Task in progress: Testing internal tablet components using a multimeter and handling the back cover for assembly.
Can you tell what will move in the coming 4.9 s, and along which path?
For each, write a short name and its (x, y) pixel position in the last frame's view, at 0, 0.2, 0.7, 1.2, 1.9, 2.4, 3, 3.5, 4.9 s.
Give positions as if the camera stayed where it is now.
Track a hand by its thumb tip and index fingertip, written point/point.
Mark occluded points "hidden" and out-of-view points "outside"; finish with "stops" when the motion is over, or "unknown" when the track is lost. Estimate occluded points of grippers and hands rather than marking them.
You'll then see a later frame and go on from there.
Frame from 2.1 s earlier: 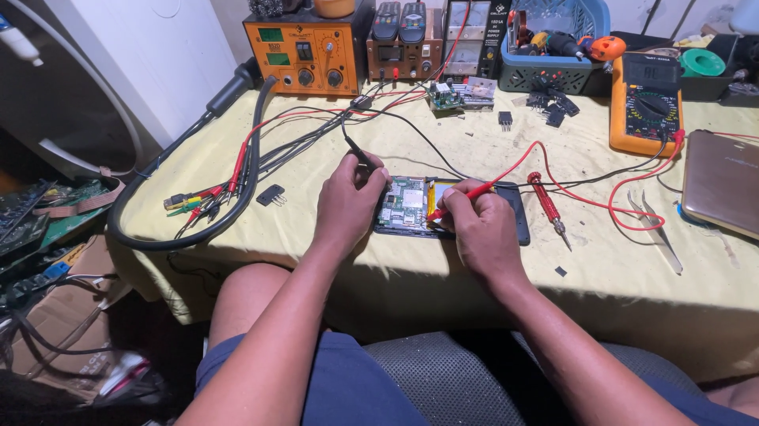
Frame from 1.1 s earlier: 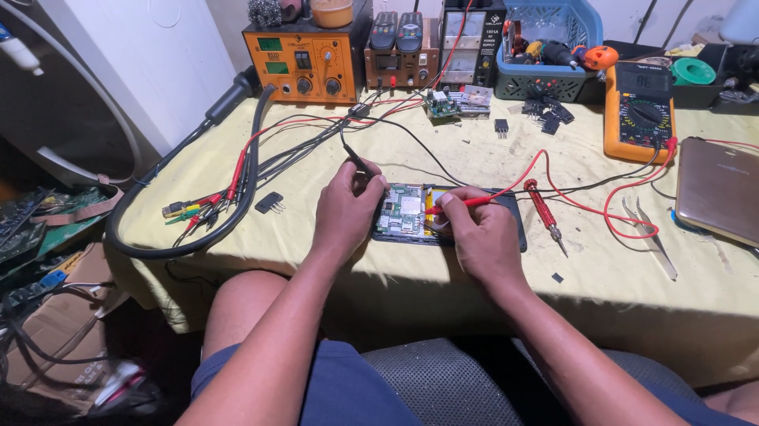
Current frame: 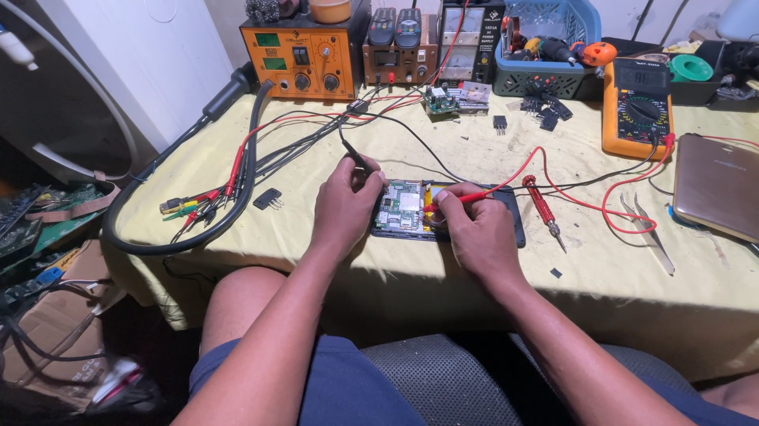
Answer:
right hand: (442, 196)/(427, 202) (443, 196)/(430, 202) (444, 195)/(430, 203) (445, 195)/(432, 203) (454, 187)/(441, 195) (455, 188)/(444, 188) (458, 181)/(439, 202) (459, 180)/(440, 208) (456, 181)/(439, 210)

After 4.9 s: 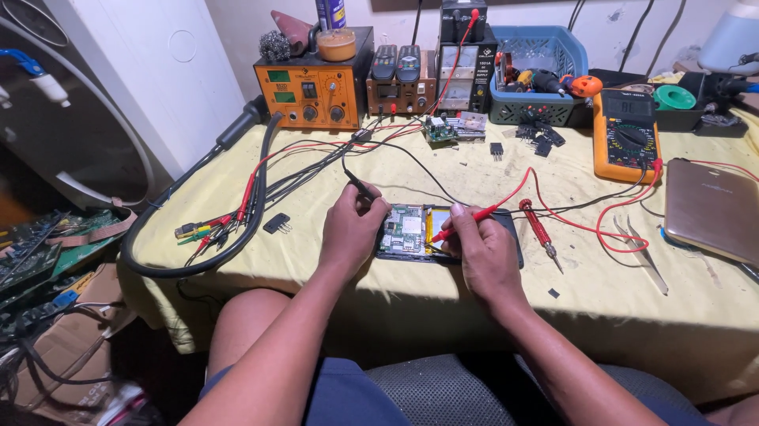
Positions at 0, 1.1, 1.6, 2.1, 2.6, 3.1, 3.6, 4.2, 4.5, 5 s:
red multimeter probe: (467, 221) (468, 221) (467, 222) (467, 222) (466, 222) (466, 221) (467, 222) (447, 206) (450, 211) (450, 214)
right hand: (455, 205)/(440, 232) (456, 207)/(441, 234) (454, 207)/(439, 232) (455, 207)/(440, 234) (457, 207)/(440, 227) (456, 207)/(441, 226) (448, 212)/(438, 217) (429, 204)/(420, 202) (429, 207)/(418, 206) (435, 207)/(427, 203)

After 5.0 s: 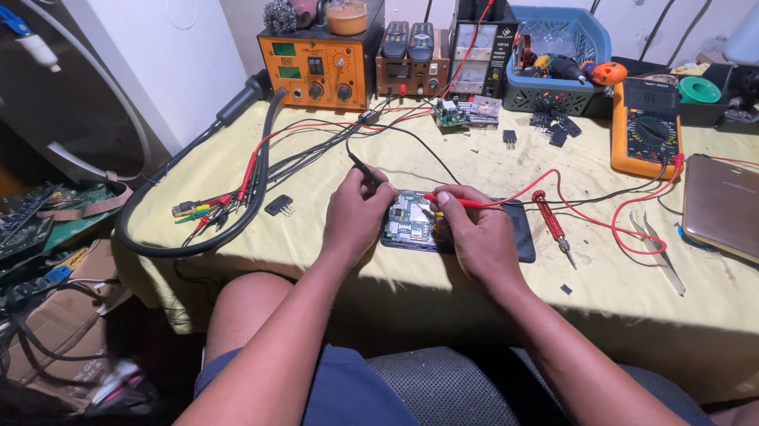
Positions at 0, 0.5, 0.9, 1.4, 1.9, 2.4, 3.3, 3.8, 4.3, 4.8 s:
right hand: (445, 195)/(436, 190) (445, 200)/(436, 194) (444, 200)/(436, 193) (442, 202)/(434, 196) (442, 198)/(430, 197) (446, 199)/(435, 200) (444, 202)/(430, 206) (445, 200)/(433, 191) (437, 208)/(427, 197) (439, 207)/(428, 198)

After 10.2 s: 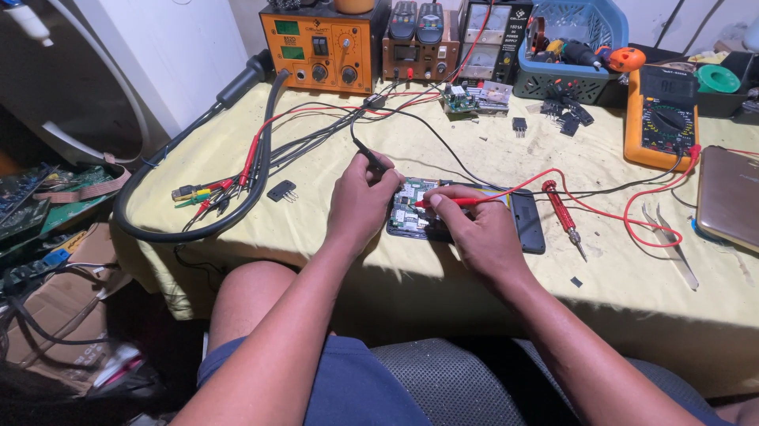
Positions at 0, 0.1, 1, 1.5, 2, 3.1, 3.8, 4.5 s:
right hand: (436, 200)/(423, 193) (437, 203)/(422, 195) (435, 204)/(420, 198) (435, 201)/(422, 196) (434, 202)/(419, 196) (430, 207)/(412, 207) stops

